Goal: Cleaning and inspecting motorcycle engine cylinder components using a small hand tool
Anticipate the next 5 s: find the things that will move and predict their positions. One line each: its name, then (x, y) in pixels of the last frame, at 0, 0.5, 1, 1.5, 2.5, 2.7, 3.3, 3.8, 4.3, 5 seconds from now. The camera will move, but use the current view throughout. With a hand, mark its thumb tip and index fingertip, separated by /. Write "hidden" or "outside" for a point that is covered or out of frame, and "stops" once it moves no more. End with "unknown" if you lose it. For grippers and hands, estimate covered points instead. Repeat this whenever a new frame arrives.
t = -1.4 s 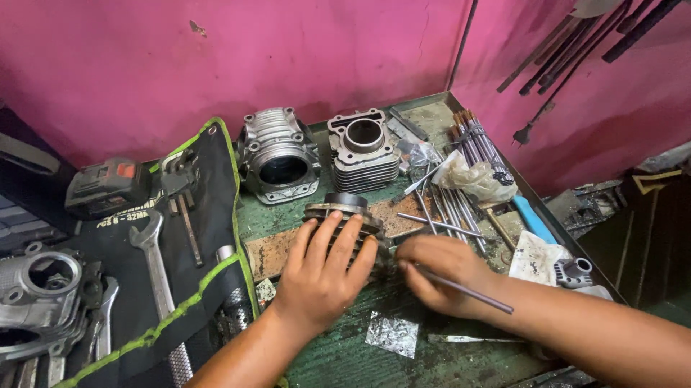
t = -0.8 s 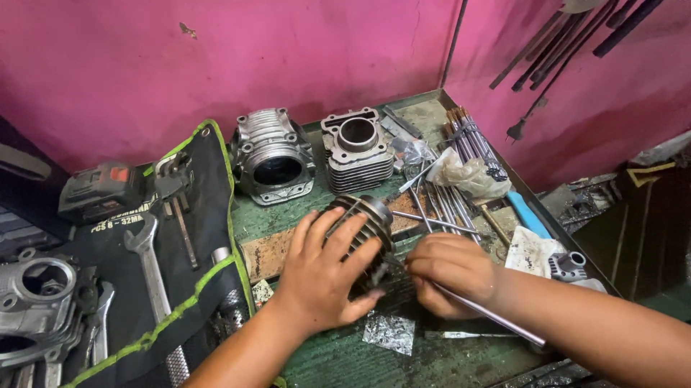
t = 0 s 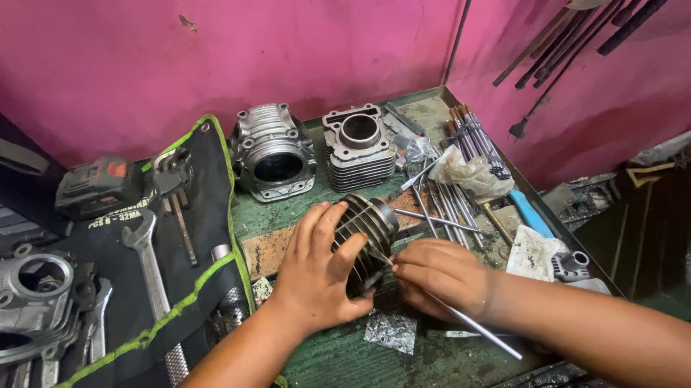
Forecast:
thin long-handled brush: (445, 306) (434, 316) (425, 313) (432, 310) (430, 310) (446, 317) (437, 305) (426, 310) (424, 312) (465, 316)
right hand: (399, 286)/(396, 271) (391, 299)/(385, 278) (386, 296)/(383, 285) (386, 290)/(383, 281) (385, 288)/(379, 277) (399, 290)/(394, 290) (393, 282)/(389, 268) (386, 288)/(384, 282) (384, 288)/(382, 282) (416, 281)/(405, 278)

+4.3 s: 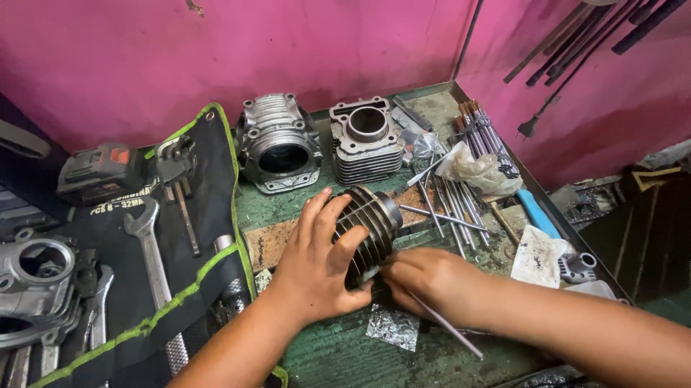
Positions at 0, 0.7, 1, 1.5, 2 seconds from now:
thin long-handled brush: (428, 308) (471, 314) (456, 312) (435, 298) (433, 305)
right hand: (388, 283)/(386, 277) (421, 277)/(410, 274) (406, 282)/(404, 268) (396, 271)/(399, 256) (393, 278)/(412, 281)

